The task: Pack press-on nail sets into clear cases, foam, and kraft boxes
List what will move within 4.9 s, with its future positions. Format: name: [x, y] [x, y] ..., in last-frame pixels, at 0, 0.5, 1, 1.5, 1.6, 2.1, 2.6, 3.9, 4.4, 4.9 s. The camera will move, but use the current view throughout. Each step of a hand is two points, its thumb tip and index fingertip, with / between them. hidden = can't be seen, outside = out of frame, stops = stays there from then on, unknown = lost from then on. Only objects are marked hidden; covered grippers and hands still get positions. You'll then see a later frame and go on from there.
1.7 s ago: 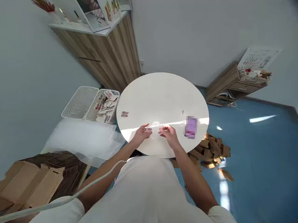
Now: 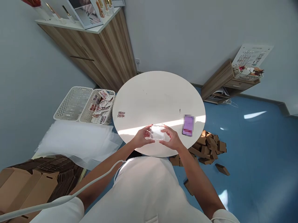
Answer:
clear plastic hinged case: [157, 133] [158, 133] [158, 133] [151, 131] [149, 130] [144, 133] [139, 135] [144, 136] [144, 136] [144, 129]
left hand: [154, 142]/[154, 125] [155, 143]/[155, 126] [153, 141]/[155, 126] [147, 139]/[148, 125] [146, 139]/[145, 125] [143, 142]/[138, 128] [140, 144]/[133, 131] [143, 144]/[140, 134] [142, 147]/[139, 140] [143, 138]/[139, 133]
right hand: [160, 142]/[160, 132] [160, 143]/[161, 132] [159, 142]/[160, 132] [153, 139]/[153, 129] [151, 139]/[151, 129] [148, 141]/[146, 132] [144, 142]/[141, 132] [147, 134]/[148, 128] [148, 142]/[150, 136] [147, 133]/[149, 129]

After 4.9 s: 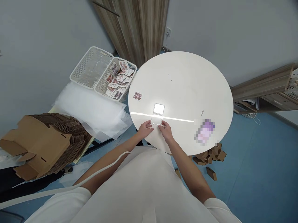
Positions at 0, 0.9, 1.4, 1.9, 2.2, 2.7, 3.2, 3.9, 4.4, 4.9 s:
clear plastic hinged case: [157, 120] [157, 115] [158, 114] [158, 114] [158, 114] [158, 114] [158, 114] [157, 115] [156, 118] [153, 122]
card of reddish press-on nails: [137, 96] [137, 96] [137, 96] [138, 97] [139, 97] [140, 112] [156, 119] [157, 117] [156, 120] [153, 124]
left hand: [154, 129]/[151, 121] [151, 129]/[151, 122] [134, 105]/[135, 98] [136, 101]/[137, 92] [136, 101]/[137, 92] [138, 117]/[138, 107] [152, 124]/[154, 114] [153, 122]/[154, 111] [151, 122]/[150, 117] [149, 123]/[148, 119]
right hand: [159, 126]/[162, 121] [159, 126]/[163, 120] [143, 109]/[145, 101] [139, 102]/[143, 95] [139, 102]/[143, 96] [144, 118]/[145, 108] [158, 126]/[160, 115] [159, 124]/[161, 113] [159, 122]/[160, 115] [161, 119]/[158, 117]

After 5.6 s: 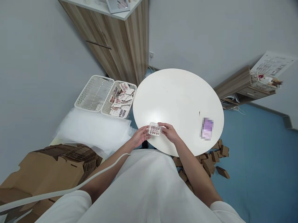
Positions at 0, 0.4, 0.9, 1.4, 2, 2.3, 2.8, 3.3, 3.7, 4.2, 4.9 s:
clear plastic hinged case: [155, 129] [153, 129] [154, 127] [151, 125] [140, 111] [140, 109] stops
card of reddish press-on nails: [155, 130] [153, 129] [154, 127] [151, 125] [140, 111] [140, 109] stops
left hand: [146, 128]/[150, 126] [149, 132]/[149, 127] [152, 130]/[152, 132] [149, 130]/[148, 135] [140, 115]/[135, 110] [142, 116]/[135, 107] [140, 118]/[134, 108] [137, 121]/[134, 115] [123, 133]/[122, 132] [107, 136]/[106, 135] [105, 129]/[102, 129]
right hand: [161, 128]/[159, 126] [159, 128]/[159, 122] [159, 129]/[160, 125] [155, 127]/[155, 123] [143, 112]/[146, 108] [142, 110]/[145, 105] [143, 113]/[144, 104] [143, 115]/[145, 103] [141, 114]/[146, 103] [124, 121]/[124, 120] [108, 129]/[106, 120]

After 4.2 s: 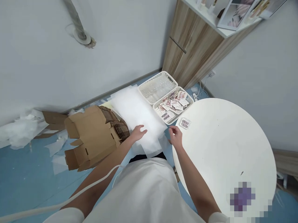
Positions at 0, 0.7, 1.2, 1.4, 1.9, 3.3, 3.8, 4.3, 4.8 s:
white foam sheet: hidden [137, 114] [136, 112] [136, 111] [137, 112] [149, 114] [182, 133] [195, 150] [200, 149]
left hand: [147, 130]/[144, 127] [146, 120]/[141, 118] [147, 114]/[146, 116] [147, 113]/[146, 115] [145, 115]/[146, 117] [145, 124]/[146, 123] [169, 128]/[168, 124] [189, 134]/[189, 129] [194, 134]/[196, 128]
right hand: [170, 130]/[169, 128] [147, 122]/[149, 113] [147, 119]/[147, 114] [148, 119]/[147, 113] [148, 116]/[145, 115] [165, 121]/[159, 113] [195, 147]/[195, 139] [212, 151]/[214, 146] [208, 150]/[216, 147]

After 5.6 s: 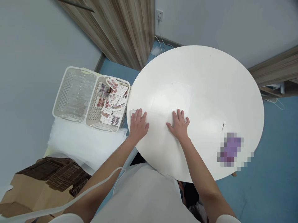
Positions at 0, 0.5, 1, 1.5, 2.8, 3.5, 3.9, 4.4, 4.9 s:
clear plastic hinged case: [135, 115] [139, 116] [145, 118] [165, 126] [162, 123] stops
card of reddish press-on nails: [139, 116] [140, 116] [146, 118] [164, 126] [162, 124] stops
left hand: [148, 124]/[147, 113] [137, 121]/[140, 110] [141, 125]/[148, 109] [161, 132]/[168, 119] [155, 133]/[156, 121] [150, 127]/[151, 127] [150, 132]/[151, 127] [149, 126]/[150, 125] [150, 120]/[150, 119]
right hand: [168, 123]/[173, 112] [168, 118]/[173, 107] [170, 128]/[175, 116] [169, 135]/[172, 125] [165, 134]/[166, 126] [167, 133]/[168, 133] [166, 135]/[167, 135] [169, 132]/[168, 133] [174, 127]/[169, 125]

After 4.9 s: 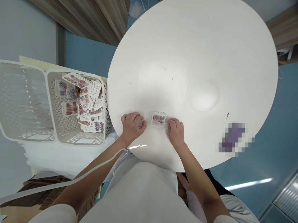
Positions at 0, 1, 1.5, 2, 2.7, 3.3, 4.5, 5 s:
clear plastic hinged case: [159, 119] [158, 117] [158, 126] [160, 123] [158, 118] [158, 117] [158, 120] [161, 111]
card of reddish press-on nails: [159, 120] [158, 117] [158, 125] hidden hidden hidden hidden [161, 110]
white foam sheet: [158, 119] [158, 123] [158, 120] [160, 117] [157, 114] [156, 114] [158, 116] [157, 111]
left hand: [143, 121]/[143, 120] [153, 128]/[155, 123] [154, 135]/[157, 128] [155, 130]/[156, 124] [147, 111]/[146, 113] [147, 112]/[143, 101] [151, 123]/[153, 114] [140, 108]/[138, 106]
right hand: [172, 124]/[166, 123] [161, 128]/[162, 124] [161, 137]/[161, 130] [165, 131]/[165, 126] [172, 112]/[167, 110] [175, 114]/[170, 110] [166, 122]/[164, 117] [176, 111]/[178, 104]

